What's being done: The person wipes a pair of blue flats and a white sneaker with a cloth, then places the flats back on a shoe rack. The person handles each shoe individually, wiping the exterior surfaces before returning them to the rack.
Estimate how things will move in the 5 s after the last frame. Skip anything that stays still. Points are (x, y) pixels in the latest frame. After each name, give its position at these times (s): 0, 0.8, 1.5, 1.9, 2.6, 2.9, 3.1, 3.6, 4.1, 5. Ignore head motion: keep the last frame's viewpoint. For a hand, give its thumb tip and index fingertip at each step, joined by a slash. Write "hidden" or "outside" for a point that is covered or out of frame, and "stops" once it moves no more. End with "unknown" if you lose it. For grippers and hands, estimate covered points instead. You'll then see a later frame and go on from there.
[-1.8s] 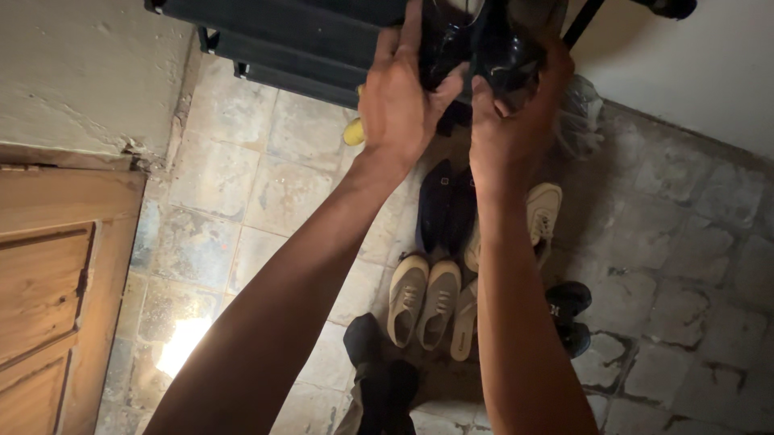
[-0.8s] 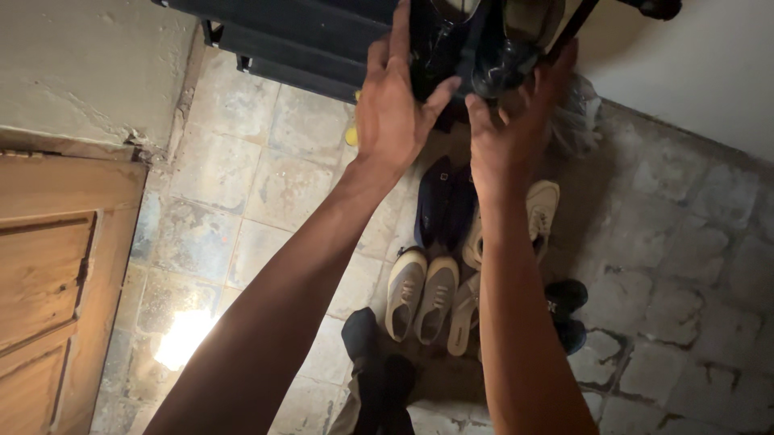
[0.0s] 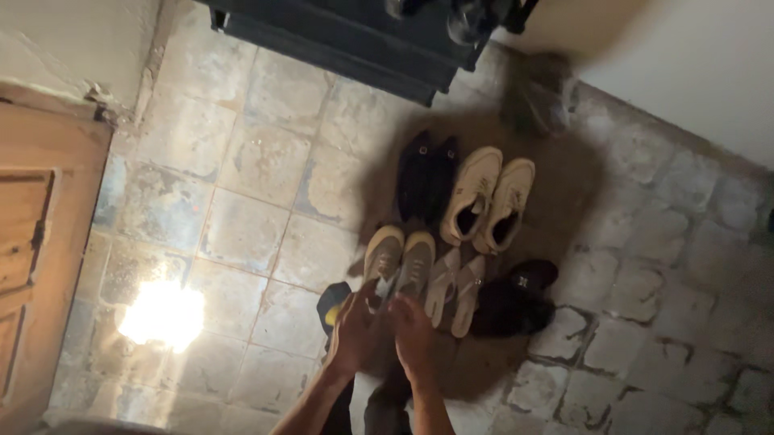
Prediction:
navy blue pointed flat with buckle: (440, 181) (440, 181) (440, 181) (440, 181) (443, 192) (436, 195) (436, 203) (367, 263) (289, 369) (223, 414)
yellow-green cleaning cloth: (333, 314) (416, 344) (424, 310) (430, 296) (413, 297) (401, 291) (391, 293) (358, 309) (308, 373) (279, 396)
left hand: (383, 313)/(372, 279) (424, 364)/(410, 329) (426, 318)/(428, 306) (422, 297)/(423, 293) (418, 270)/(423, 270) (396, 254)/(401, 248) (380, 252)/(377, 247) (343, 280)/(351, 260) (267, 352)/(295, 326) (249, 391)/(242, 351)
right hand: (394, 304)/(394, 296) (423, 365)/(421, 350) (441, 317)/(435, 311) (460, 284)/(457, 282) (416, 233)/(426, 217) (417, 224)/(424, 219) (429, 217)/(434, 211) (414, 265)/(414, 254) (381, 305)/(372, 300) (324, 356)/(311, 317)

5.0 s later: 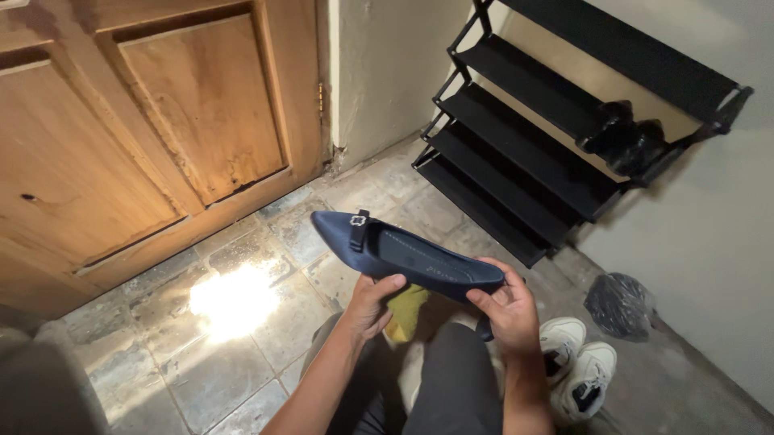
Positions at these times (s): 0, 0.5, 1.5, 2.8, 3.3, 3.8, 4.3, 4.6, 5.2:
navy blue pointed flat with buckle: (408, 255) (392, 244) (376, 239) (424, 238) (437, 228) (426, 190) hidden hidden hidden
yellow-green cleaning cloth: (406, 311) (389, 302) (405, 337) (454, 258) (462, 285) (453, 274) (679, 71) hidden hidden
left hand: (403, 279)/(408, 257) (366, 248)/(400, 244) (346, 240)/(380, 235) (395, 247)/(400, 231) (433, 256)/(427, 232) (381, 196)/(401, 190) outside unknown
right hand: (471, 292)/(480, 257) (432, 301)/(426, 289) (442, 306)/(419, 288) (423, 278)/(448, 248) (422, 301)/(453, 272) (420, 296)/(432, 274) (675, 122)/(655, 83) unknown

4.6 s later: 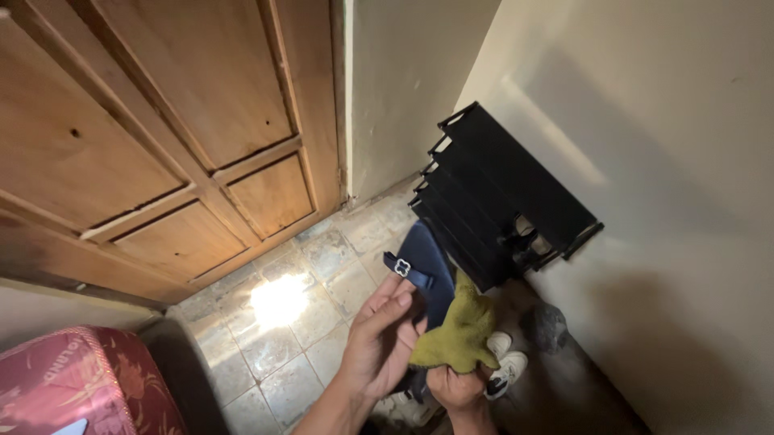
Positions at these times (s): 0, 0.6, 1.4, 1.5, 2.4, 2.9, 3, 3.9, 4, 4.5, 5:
navy blue pointed flat with buckle: (428, 278) (407, 294) (328, 249) (315, 254) (399, 243) (407, 213) (410, 223) (442, 145) (427, 142) (388, 201) (403, 225)
yellow-green cleaning cloth: (458, 330) (455, 317) (392, 280) (401, 247) (424, 329) (443, 292) (438, 309) (465, 321) (464, 293) (417, 342) (403, 333)
left hand: (407, 296)/(421, 255) (320, 342)/(417, 287) (188, 273)/(355, 241) (199, 283)/(360, 242) (234, 202)/(406, 206) (238, 177)/(423, 178) (242, 170)/(413, 167) (457, 247)/(460, 209) (452, 230)/(453, 207) (377, 170)/(382, 154) (364, 160)/(380, 154)
right hand: (434, 337)/(437, 324) (426, 340)/(427, 311) (361, 300)/(358, 270) (367, 276)/(367, 245) (394, 343)/(395, 316) (400, 309)/(410, 284) (393, 328)/(402, 303) (420, 321)/(440, 293) (422, 310)/(441, 277) (368, 362)/(375, 334) (406, 329)/(421, 291)

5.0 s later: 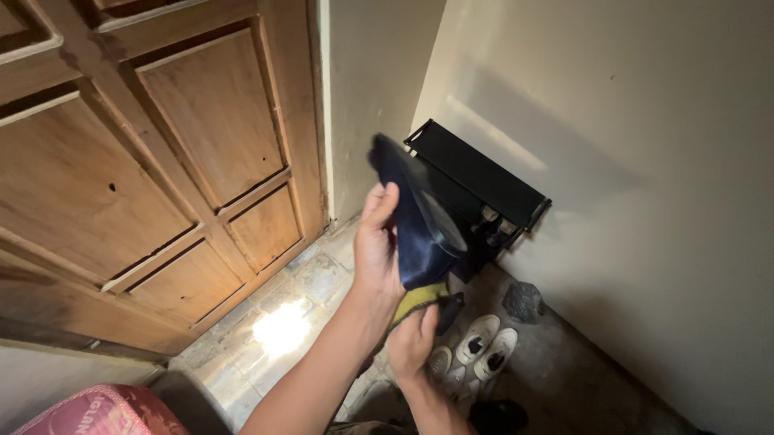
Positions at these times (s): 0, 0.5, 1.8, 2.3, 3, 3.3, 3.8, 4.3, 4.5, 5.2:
navy blue pointed flat with buckle: (417, 220) (422, 214) (451, 194) (450, 199) (433, 209) (437, 219) (436, 228) (430, 230) (439, 237) (419, 237)
yellow-green cleaning cloth: (422, 302) (473, 282) (499, 210) (502, 218) (509, 194) (509, 172) (514, 158) (505, 171) (514, 154) (494, 207)
left hand: (388, 184)/(396, 180) (392, 207)/(407, 184) (434, 320)/(416, 221) (432, 321)/(418, 228) (422, 315)/(409, 230) (421, 311)/(408, 231) (414, 319)/(408, 239) (406, 314)/(414, 243) (408, 316)/(430, 255) (373, 289)/(427, 263)
right hand: (424, 298)/(429, 271) (434, 288)/(437, 254) (443, 223)/(448, 205) (441, 230)/(452, 209) (460, 207)/(462, 202) (481, 190)/(476, 186) (496, 174)/(494, 161) (481, 188)/(484, 172) (506, 177)/(500, 159) (479, 209)/(491, 193)

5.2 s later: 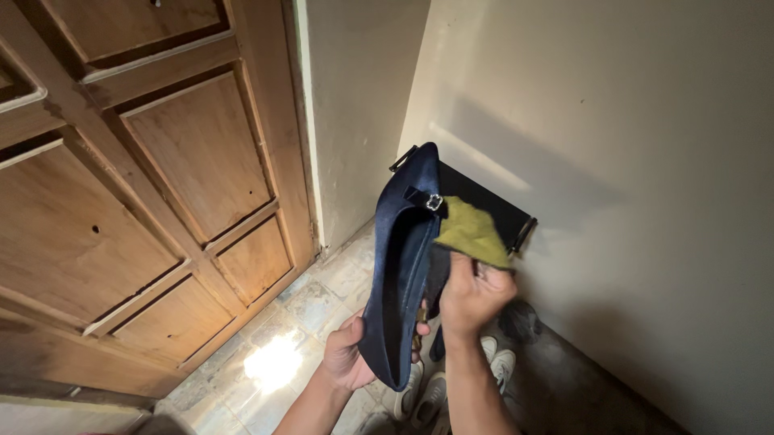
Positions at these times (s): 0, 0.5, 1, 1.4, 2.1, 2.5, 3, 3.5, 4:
navy blue pointed flat with buckle: (402, 266) (408, 274) (395, 248) (411, 242) (417, 221) (411, 212) (414, 208) (399, 219) (426, 175)
yellow-green cleaning cloth: (472, 233) (466, 217) (453, 276) (447, 244) (415, 282) (421, 252) (432, 233) (396, 296) (431, 222)
left hand: (357, 320)/(411, 291) (360, 320)/(425, 306) (339, 288)/(406, 285) (375, 312)/(417, 298) (359, 284)/(406, 288) (366, 289)/(405, 284) (378, 300)/(407, 302) (354, 253)/(398, 266) (407, 284)/(415, 265)
right hand: (457, 236)/(468, 220) (447, 234)/(448, 219) (449, 294)/(442, 286) (435, 264)/(431, 280) (348, 341)/(387, 346) (372, 290)/(395, 298) (373, 240)/(399, 237) (325, 325)/(370, 343) (366, 231)/(396, 224)

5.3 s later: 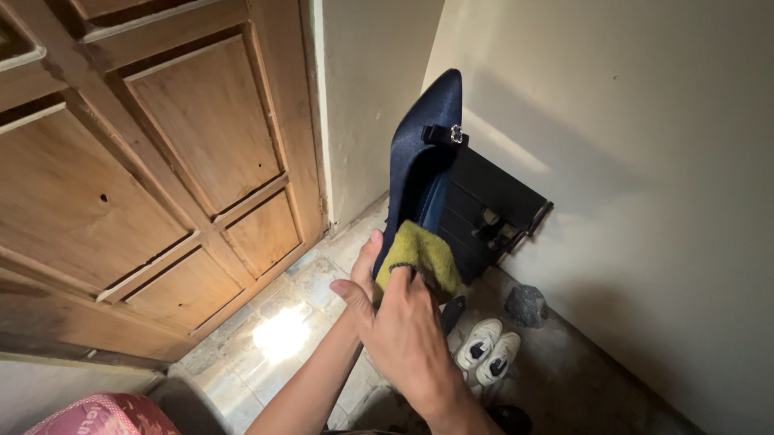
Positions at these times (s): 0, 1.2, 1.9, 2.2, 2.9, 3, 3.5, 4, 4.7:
navy blue pointed flat with buckle: (421, 181) (363, 178) (343, 218) (359, 244) (394, 241) (401, 241) (417, 252) (434, 274) (442, 279)
yellow-green cleaning cloth: (420, 256) (431, 274) (377, 306) (360, 328) (405, 295) (405, 290) hidden hidden hidden
left hand: (371, 237)/(405, 244) (330, 216)/(373, 217) (310, 242)/(342, 250) (321, 257)/(357, 269) (371, 251)/(389, 258) (377, 248)/(395, 255) (392, 267)/(409, 278) (408, 292)/(414, 293) (411, 305)/(409, 301)
right hand: (335, 289)/(387, 290) (522, 253)/(450, 226) (414, 289)/(394, 279) (388, 297)/(374, 295) (418, 272)/(427, 281) (419, 270)/(429, 269) (396, 277)/(413, 274) (415, 298)/(427, 301) (424, 302)/(435, 306)

